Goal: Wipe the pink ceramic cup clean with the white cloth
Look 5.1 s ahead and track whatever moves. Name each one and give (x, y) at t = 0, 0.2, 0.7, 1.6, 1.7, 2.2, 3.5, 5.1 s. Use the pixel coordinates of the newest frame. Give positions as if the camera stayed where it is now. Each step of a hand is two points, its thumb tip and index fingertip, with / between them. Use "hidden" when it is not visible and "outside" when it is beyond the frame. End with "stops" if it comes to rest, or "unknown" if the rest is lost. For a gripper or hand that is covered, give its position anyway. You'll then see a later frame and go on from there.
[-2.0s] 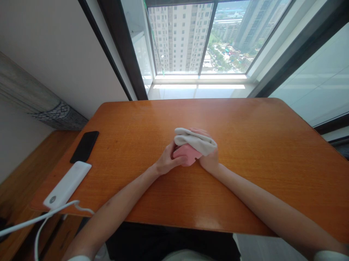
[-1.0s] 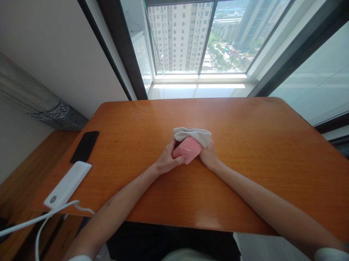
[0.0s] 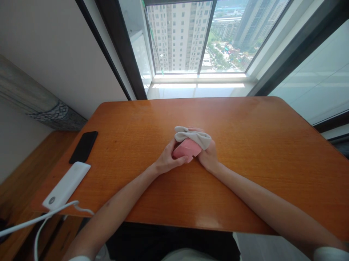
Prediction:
pink ceramic cup: (187, 150) (187, 152) (181, 154) (188, 153) (189, 154) (181, 156) (187, 153) (184, 152)
white cloth: (194, 137) (193, 140) (189, 143) (194, 137) (195, 138) (187, 142) (193, 141) (191, 139)
right hand: (191, 140)/(188, 133) (192, 146)/(191, 134) (191, 157)/(191, 138) (188, 143)/(187, 132) (191, 144)/(192, 130) (185, 155)/(185, 139) (191, 150)/(194, 135) (195, 144)/(192, 128)

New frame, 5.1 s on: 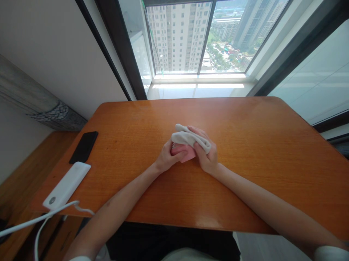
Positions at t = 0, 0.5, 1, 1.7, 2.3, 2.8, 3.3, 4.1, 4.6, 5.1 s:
white cloth: (191, 138) (205, 124) (196, 131) (180, 143) (187, 145) (187, 142) (190, 137) (189, 143) (194, 136) (194, 136)
left hand: (188, 152)/(184, 141) (188, 153)/(185, 138) (187, 153)/(184, 138) (182, 148)/(182, 142) (185, 149)/(181, 145) (185, 147)/(184, 143) (184, 145)/(186, 140) (189, 154)/(188, 141) (186, 150)/(188, 137) (184, 146)/(187, 138)
right hand: (195, 144)/(192, 128) (210, 112)/(204, 121) unknown

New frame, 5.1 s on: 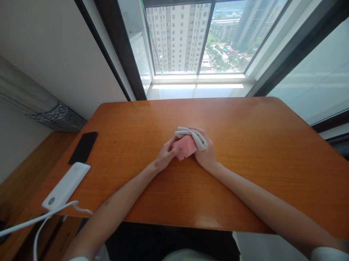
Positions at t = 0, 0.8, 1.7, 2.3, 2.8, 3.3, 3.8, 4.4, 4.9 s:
pink ceramic cup: (185, 147) (184, 149) (185, 149) (185, 156) (183, 150) (181, 156) (184, 150) (183, 147) (183, 155)
white cloth: (193, 136) (192, 138) (192, 136) (188, 141) (190, 136) (186, 142) (190, 136) (191, 134) (186, 141)
left hand: (183, 146)/(186, 138) (186, 150)/(186, 138) (184, 150)/(186, 137) (187, 156)/(188, 138) (181, 149)/(184, 136) (185, 151)/(186, 141) (183, 150)/(185, 137) (180, 148)/(183, 136) (184, 153)/(186, 138)
right hand: (189, 139)/(187, 130) (191, 141)/(188, 131) (188, 140)/(184, 132) (188, 148)/(185, 136) (188, 140)/(183, 134) (186, 148)/(183, 137) (188, 140)/(185, 131) (186, 138)/(181, 131) (187, 149)/(185, 135)

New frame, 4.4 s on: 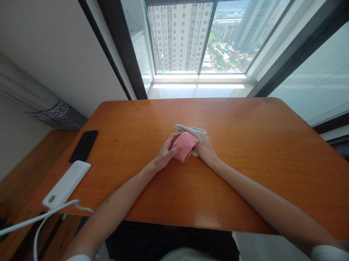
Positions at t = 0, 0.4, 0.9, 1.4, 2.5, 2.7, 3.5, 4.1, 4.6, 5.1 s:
pink ceramic cup: (184, 146) (184, 154) (187, 148) (184, 153) (187, 148) (186, 154) (187, 148) (185, 146) (182, 155) (184, 152)
white cloth: (193, 133) (188, 140) (193, 133) (187, 139) (192, 133) (189, 139) (194, 132) (193, 130) (186, 137) (187, 137)
left hand: (182, 147)/(184, 135) (186, 153)/(188, 138) (184, 150)/(186, 135) (184, 152)/(186, 137) (182, 150)/(185, 134) (186, 154)/(188, 135) (181, 153)/(184, 132) (181, 151)/(184, 133) stops
right hand: (188, 137)/(183, 131) (189, 149)/(187, 134) (188, 138)/(183, 130) (188, 143)/(186, 132) (190, 137)/(186, 130) (190, 143)/(189, 131) (192, 139)/(193, 125) (192, 136)/(189, 124) (187, 146)/(189, 130) (190, 142)/(187, 129)

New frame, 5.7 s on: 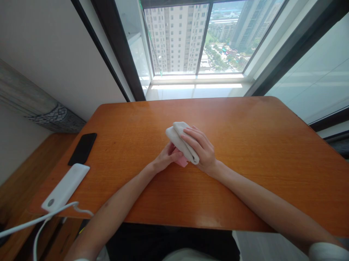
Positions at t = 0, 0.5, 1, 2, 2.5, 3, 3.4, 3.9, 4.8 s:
pink ceramic cup: (181, 157) (186, 151) (183, 150) (180, 160) (180, 149) (176, 148) (169, 137) (173, 140) (180, 147)
white cloth: (182, 141) (190, 135) (189, 133) (181, 144) (186, 132) (181, 129) (185, 136) (176, 154) (188, 128)
left hand: (183, 154)/(186, 138) (182, 154)/(185, 134) (181, 154)/(185, 136) (184, 157)/(187, 147) (176, 149)/(181, 134) (164, 133)/(183, 138) (158, 136)/(171, 129) unknown
right hand: (185, 152)/(182, 138) (190, 141)/(189, 128) (187, 139)/(184, 128) (183, 151)/(180, 139) (188, 137)/(183, 126) (185, 137)/(176, 124) (187, 135)/(177, 129) (182, 142)/(175, 143) (189, 135)/(185, 132)

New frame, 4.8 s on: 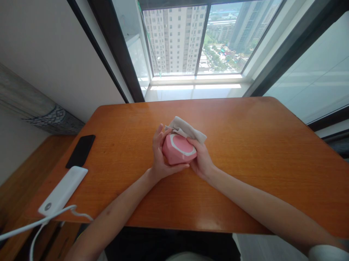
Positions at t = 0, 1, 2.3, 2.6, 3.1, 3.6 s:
pink ceramic cup: (179, 149) hidden (177, 155) (179, 159) (177, 163) (178, 158)
white cloth: (187, 130) (177, 157) (187, 151) (189, 158) (185, 148) (183, 142)
right hand: (188, 137)/(183, 133) (180, 172)/(173, 144) (190, 150)/(180, 134) (184, 142)/(172, 145) (188, 153)/(181, 135) (188, 151)/(182, 132)

